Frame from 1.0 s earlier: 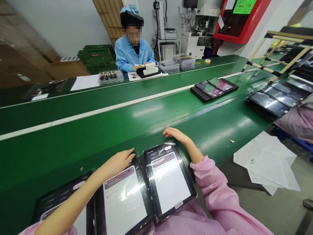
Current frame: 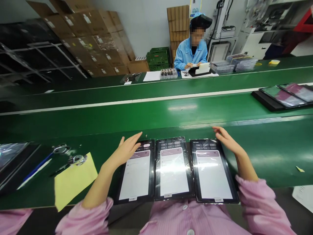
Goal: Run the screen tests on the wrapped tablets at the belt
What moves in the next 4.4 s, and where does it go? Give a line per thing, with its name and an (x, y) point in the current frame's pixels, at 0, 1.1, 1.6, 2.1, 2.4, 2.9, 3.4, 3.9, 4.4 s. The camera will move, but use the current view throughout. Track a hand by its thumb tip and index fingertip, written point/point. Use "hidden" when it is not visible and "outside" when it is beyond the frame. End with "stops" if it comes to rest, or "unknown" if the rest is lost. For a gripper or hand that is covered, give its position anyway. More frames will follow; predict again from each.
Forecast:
black tray of three wrapped tablets: (173, 168) (177, 163) (178, 156) stops
left hand: (140, 144)/(144, 136) (105, 175)/(119, 158) (144, 165)/(143, 155) (147, 164)/(145, 153) (126, 166)/(123, 157) (128, 171)/(124, 164) (158, 136)/(157, 129) (158, 143)/(158, 133) (159, 139)/(158, 134)
right hand: (213, 135)/(208, 130) (243, 167)/(232, 149) (233, 156)/(236, 139) (186, 165)/(185, 148) (189, 161)/(189, 147) (221, 159)/(218, 150) (227, 137)/(221, 135) (224, 140)/(223, 140) (224, 141)/(223, 141)

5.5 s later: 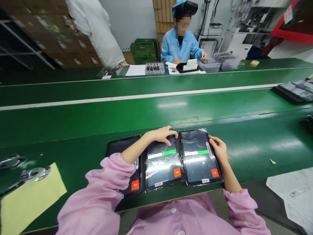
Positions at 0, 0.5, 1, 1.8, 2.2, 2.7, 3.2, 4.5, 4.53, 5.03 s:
left hand: (169, 145)/(176, 139) (170, 145)/(176, 137) (171, 146)/(178, 134) (104, 190)/(106, 186) (101, 185)/(107, 181) (122, 189)/(108, 178) (151, 192)/(150, 185) (153, 192)/(152, 185) (152, 192)/(151, 184) (144, 172)/(139, 157)
right hand: (209, 139)/(207, 137) (209, 139)/(207, 137) (209, 139)/(208, 137) (209, 139)/(211, 135) (209, 139)/(212, 135) (210, 139)/(212, 135) (210, 139)/(212, 135) (189, 186)/(191, 183) (190, 186)/(191, 182) (192, 185)/(191, 178)

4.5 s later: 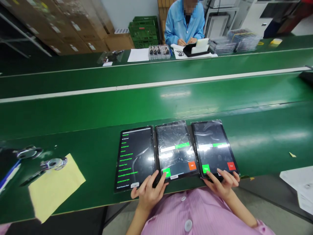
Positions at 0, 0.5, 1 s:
left hand: (165, 180)/(165, 174) (158, 164)/(152, 149) (153, 129)/(153, 126)
right hand: (202, 176)/(204, 173) (206, 176)/(205, 170) (223, 159)/(225, 145)

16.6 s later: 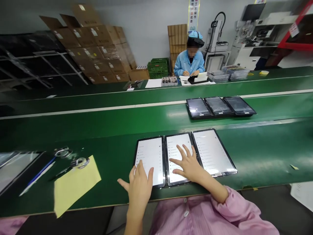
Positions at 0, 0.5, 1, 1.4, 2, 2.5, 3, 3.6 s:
left hand: (148, 168)/(143, 161) (163, 173)/(158, 163) (139, 177)/(130, 171) (137, 175)/(132, 166) (137, 176)/(134, 168) (141, 168)/(140, 161) (133, 170)/(128, 161) (128, 159)/(131, 152)
right hand: (172, 172)/(170, 160) (215, 156)/(213, 153) (201, 165)/(197, 153) (177, 175)/(177, 158) (224, 170)/(224, 168) (202, 157)/(201, 158) (173, 167)/(173, 155) (210, 158)/(207, 152)

